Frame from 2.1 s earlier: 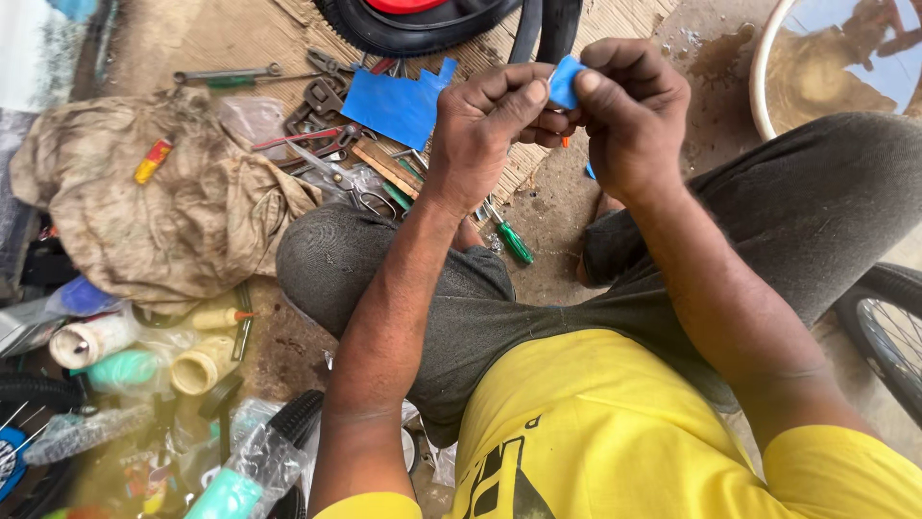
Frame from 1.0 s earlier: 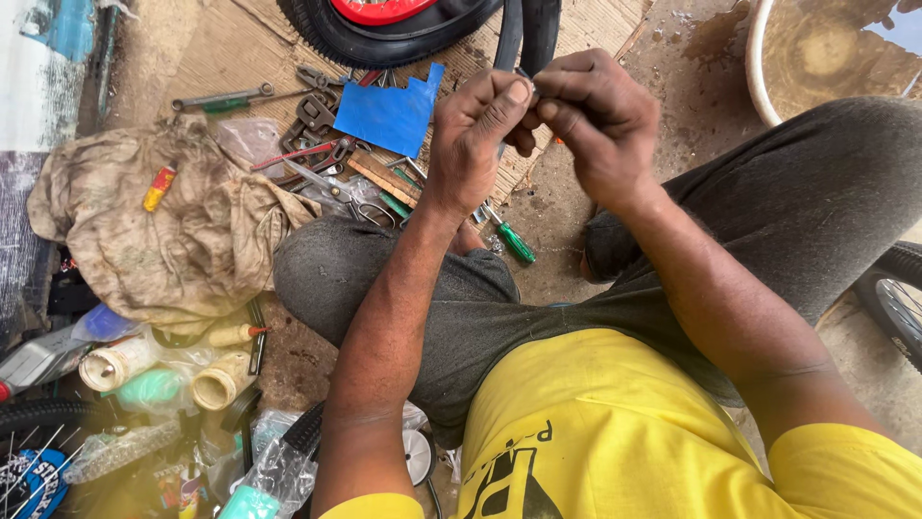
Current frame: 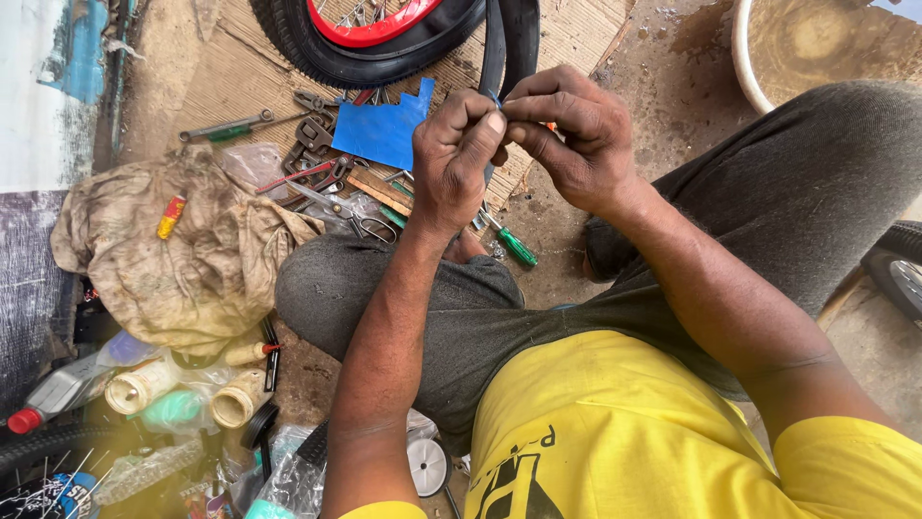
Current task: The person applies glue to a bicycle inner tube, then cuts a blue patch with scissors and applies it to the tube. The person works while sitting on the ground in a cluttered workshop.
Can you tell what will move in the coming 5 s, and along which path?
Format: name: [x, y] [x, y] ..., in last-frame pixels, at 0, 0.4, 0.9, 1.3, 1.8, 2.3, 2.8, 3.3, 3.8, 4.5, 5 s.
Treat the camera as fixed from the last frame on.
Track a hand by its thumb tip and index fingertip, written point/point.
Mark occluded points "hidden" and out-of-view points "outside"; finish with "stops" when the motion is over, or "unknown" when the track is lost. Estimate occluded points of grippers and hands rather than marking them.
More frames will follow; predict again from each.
small blue and black tube patch: [498, 105] [508, 117] [538, 76] [501, 100] [503, 107] [499, 115] [498, 112] [502, 113] [513, 125] [510, 129] [504, 127]
left hand: [496, 116]/[499, 127] [499, 131]/[493, 142] [438, 120]/[429, 107] [487, 112]/[495, 98] [483, 112]/[479, 110] [486, 136]/[498, 138] [488, 127]/[501, 126] [496, 131]/[506, 130] [509, 139]/[513, 138] [507, 141]/[513, 138] [504, 145]/[509, 150]
right hand: [509, 136]/[511, 114] [526, 107]/[521, 115] [571, 69]/[565, 77] [504, 139]/[513, 129] [520, 107]/[525, 105] [506, 141]/[508, 135] [519, 126]/[508, 125] [523, 125]/[517, 127] [541, 120]/[527, 124] [530, 118]/[525, 125] [526, 130]/[517, 135]

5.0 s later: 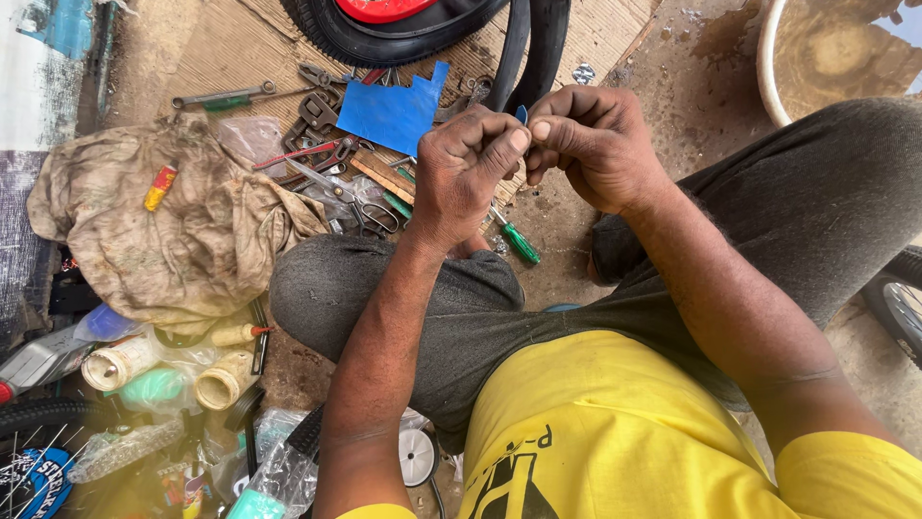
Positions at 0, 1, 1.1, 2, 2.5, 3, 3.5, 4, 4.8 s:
small blue and black tube patch: [521, 117] [516, 125] [518, 118] [512, 116] [511, 123] [512, 115] [508, 130] [506, 122] [508, 143]
left hand: [521, 137]/[524, 141] [507, 133]/[513, 144] [508, 132]/[518, 139] [506, 131]/[514, 134] [511, 137]/[508, 141] [517, 132]/[512, 133] [509, 149]/[498, 152] [511, 141]/[509, 142] [506, 160]/[502, 165]
right hand: [544, 122]/[534, 126] [523, 149]/[533, 135] [524, 141]/[528, 130] [532, 140]/[523, 132] [528, 139]/[526, 138] [535, 128]/[526, 131] [525, 139]/[519, 141] [529, 137]/[518, 136] [517, 168]/[514, 146]

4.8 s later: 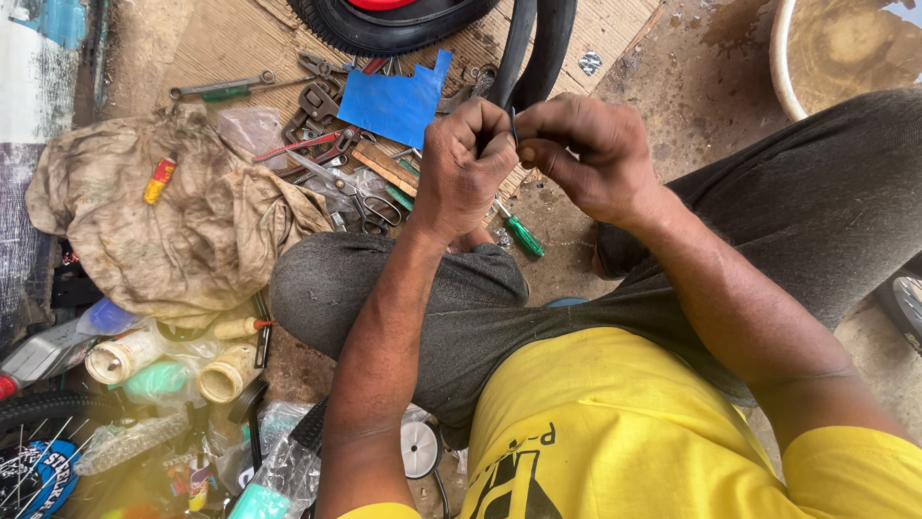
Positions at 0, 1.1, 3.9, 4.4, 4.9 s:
black bicycle inner tube: [549, 52] [549, 52] [502, 180] [480, 178] [517, 164]
right hand: [521, 153]/[519, 130] [741, 59]/[746, 63] outside unknown

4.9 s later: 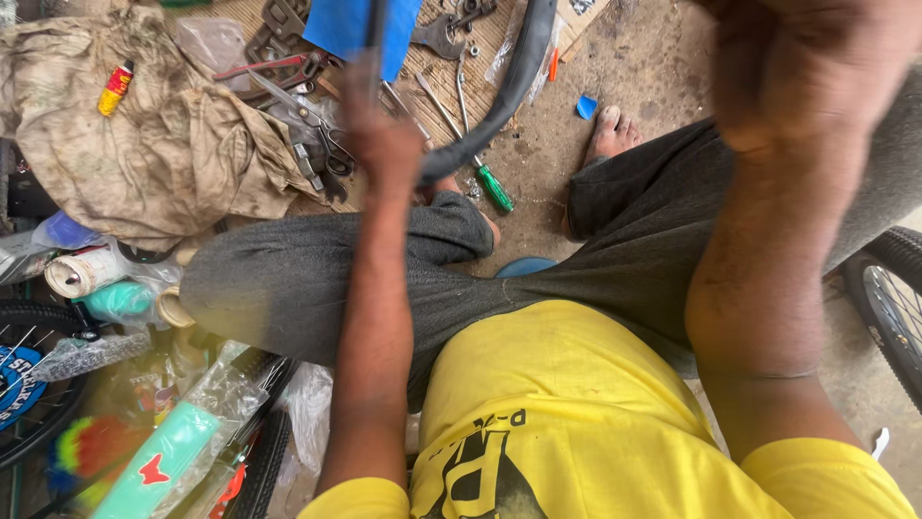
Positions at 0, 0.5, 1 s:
black bicycle inner tube: [468, 141] [515, 94] [442, 150]
left hand: [405, 105]/[366, 61] [499, 125]/[498, 107] [433, 209]/[464, 170]
right hand: outside outside [675, 17]/[676, 7]

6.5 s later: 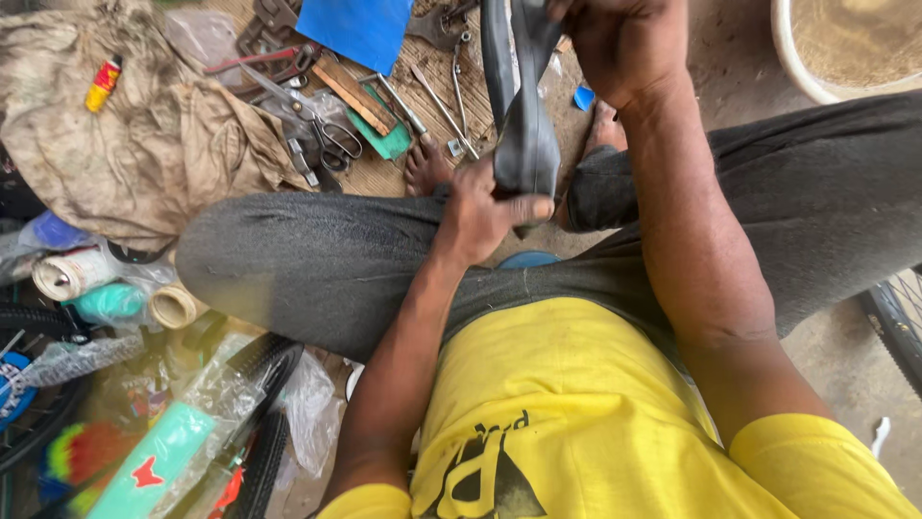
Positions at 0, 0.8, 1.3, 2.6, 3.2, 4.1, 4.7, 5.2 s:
small blue and black tube patch: hidden hidden [546, 98] [511, 123] [541, 72] [512, 75] stops
black bicycle inner tube: [524, 144] [483, 143] [473, 140] [502, 171] [494, 153] [496, 156] [494, 163] [499, 164]
left hand: [548, 205]/[537, 171] [494, 198]/[491, 158] [501, 195]/[481, 146] [514, 205]/[503, 174] [492, 202]/[496, 158] [495, 194]/[495, 151] [488, 203]/[497, 158] [488, 207]/[505, 170]

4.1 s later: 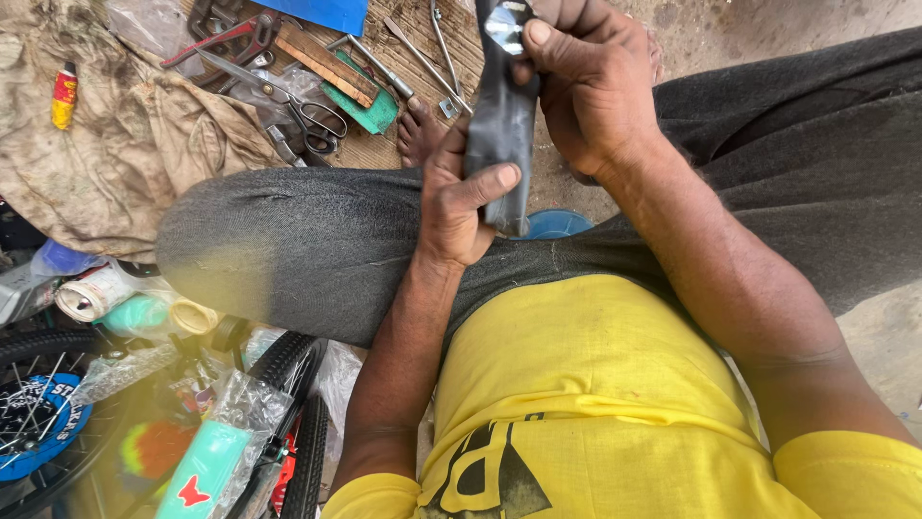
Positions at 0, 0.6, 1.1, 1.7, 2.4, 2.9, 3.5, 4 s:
small blue and black tube patch: [507, 27] [511, 29] [510, 26] [505, 26] [509, 22] [508, 123] [510, 120] [488, 148]
black bicycle inner tube: [500, 130] [499, 140] [505, 139] [503, 140] [507, 138] [483, 148] [479, 148] [476, 160]
left hand: [505, 173]/[500, 121] [498, 185]/[502, 130] [498, 190]/[513, 142] [494, 186]/[510, 154] [497, 194]/[513, 150] [502, 212]/[482, 112] [496, 203]/[479, 113] [503, 200]/[480, 106]
right hand: [536, 24]/[540, 31] [546, 25]/[552, 35] [545, 26]/[545, 34] [539, 24]/[539, 33] [540, 22]/[538, 24] [537, 103]/[530, 98] [521, 97]/[504, 92] [494, 128]/[472, 121]

